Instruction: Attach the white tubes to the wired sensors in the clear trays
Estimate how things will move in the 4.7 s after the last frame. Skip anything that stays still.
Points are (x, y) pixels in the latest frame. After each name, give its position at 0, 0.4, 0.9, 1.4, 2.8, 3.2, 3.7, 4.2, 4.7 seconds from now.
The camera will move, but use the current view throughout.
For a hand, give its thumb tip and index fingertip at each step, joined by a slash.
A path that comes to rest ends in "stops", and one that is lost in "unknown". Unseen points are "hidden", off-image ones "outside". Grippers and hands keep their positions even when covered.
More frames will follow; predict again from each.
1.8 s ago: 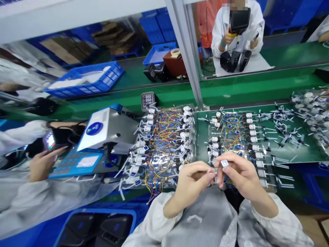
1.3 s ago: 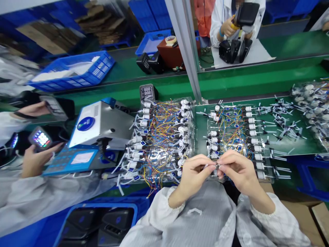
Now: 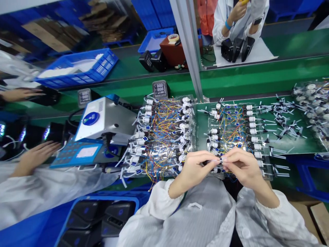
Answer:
wired sensor assembly with white cylinder and tubes: (221, 161) (221, 158) (214, 116) (212, 120) (214, 122) stops
wired sensor assembly with white cylinder and tubes: hidden hidden hidden hidden (212, 154) (214, 157) (216, 158) stops
left hand: (219, 161)/(221, 163) (221, 163)/(222, 156) (207, 113)/(210, 108) (214, 108)/(214, 110) (200, 152)/(206, 151) (212, 157)/(213, 158) (215, 159)/(216, 161) (214, 157)/(217, 158) (218, 158)/(218, 160)
right hand: (224, 164)/(223, 165) (223, 158)/(221, 160) (218, 116)/(218, 115) (213, 123)/(210, 123) (241, 134)/(237, 124) (219, 158)/(216, 156) (221, 161)/(218, 160) (220, 160)/(215, 160) (222, 162)/(220, 162)

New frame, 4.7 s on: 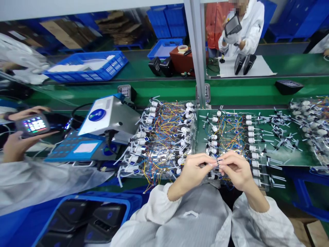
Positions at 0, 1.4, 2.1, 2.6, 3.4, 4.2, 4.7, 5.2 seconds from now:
wired sensor assembly with white cylinder and tubes: (217, 163) (253, 142) (257, 140) (253, 139) (244, 131) (226, 107) hidden hidden
wired sensor assembly with white cylinder and tubes: hidden (216, 119) (217, 120) (218, 120) (215, 116) (214, 115) (209, 102) (227, 108)
left hand: (217, 163)/(217, 165) (206, 124)/(207, 125) (214, 127)/(213, 125) (220, 126)/(218, 125) (211, 119)/(213, 112) (217, 110)/(212, 114) (210, 97)/(202, 106) (225, 105)/(218, 112)
right hand: (221, 167)/(219, 166) (268, 136)/(271, 132) (273, 134)/(276, 130) (268, 130)/(268, 127) (253, 119)/(253, 116) (231, 96)/(230, 95) (216, 111)/(217, 111) (238, 108)/(236, 112)

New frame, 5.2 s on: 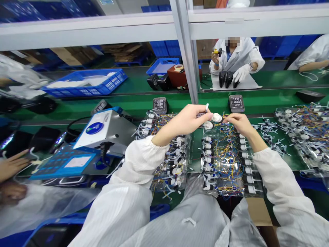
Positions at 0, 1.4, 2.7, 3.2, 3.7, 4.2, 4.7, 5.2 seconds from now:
wired sensor assembly with white cylinder and tubes: (216, 118) (163, 138) (208, 169) (211, 168) (210, 167) (211, 169) (213, 170) (213, 171)
left hand: (212, 116)/(207, 122) (127, 137)/(124, 136) (206, 168)/(207, 167) (207, 168)/(210, 167) (208, 167)/(210, 166) (208, 170)/(209, 169) (210, 171)/(211, 169) (210, 171)/(211, 171)
right hand: (226, 118)/(225, 121) (227, 124)/(229, 124) (212, 169)/(211, 166) (214, 169)/(214, 166) (212, 169)/(210, 168) (213, 172)/(212, 170) (214, 172)/(213, 171) (215, 173)/(214, 174)

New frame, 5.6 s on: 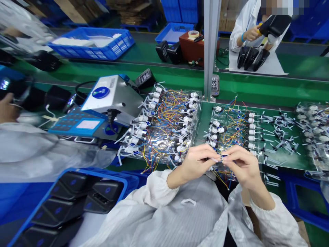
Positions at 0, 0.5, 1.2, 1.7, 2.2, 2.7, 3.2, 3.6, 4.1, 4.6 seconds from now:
wired sensor assembly with white cylinder and tubes: (221, 158) (205, 135) (215, 130) stops
left hand: (219, 158)/(221, 159) (220, 126)/(219, 121) (214, 111)/(216, 114) (222, 105)/(219, 106) (221, 109)/(221, 107) (214, 112)/(221, 109) (219, 114)/(219, 112) (223, 105)/(221, 106) (222, 109)/(221, 109) (217, 117)/(223, 114)
right hand: (223, 160)/(223, 162) (282, 178)/(271, 154) (244, 95)/(251, 83) (240, 92)/(241, 90) (243, 93)/(245, 90) (237, 87)/(239, 81) (234, 102)/(233, 103) (232, 88)/(230, 89) (238, 109)/(234, 108) (242, 105)/(241, 104)

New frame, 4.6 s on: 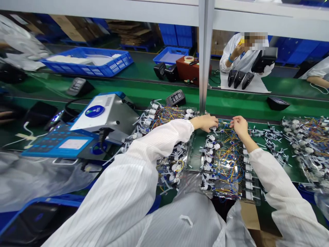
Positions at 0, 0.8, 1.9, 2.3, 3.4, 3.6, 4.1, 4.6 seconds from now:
wired sensor assembly with white cylinder and tubes: (215, 127) (215, 124) (171, 125) (175, 156) (219, 179) (218, 178) stops
left hand: (212, 131)/(217, 129) (217, 129)/(221, 120) (134, 108)/(133, 110) (147, 141)/(154, 145) (218, 181)/(216, 179) (217, 179)/(216, 180) (216, 178)/(217, 179) (217, 177)/(217, 177)
right hand: (234, 120)/(233, 119) (219, 146)/(215, 144) (240, 129)/(238, 125) (255, 147)/(258, 146) (224, 181)/(224, 181) (222, 179)/(221, 178) (220, 179)/(218, 180) (223, 180)/(222, 180)

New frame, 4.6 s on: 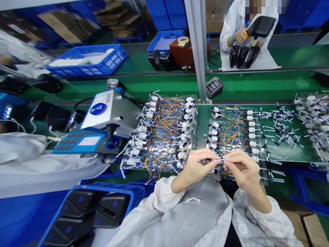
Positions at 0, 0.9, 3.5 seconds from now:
right hand: (227, 163)/(225, 163) (226, 162)/(225, 163) (200, 107)/(205, 109)

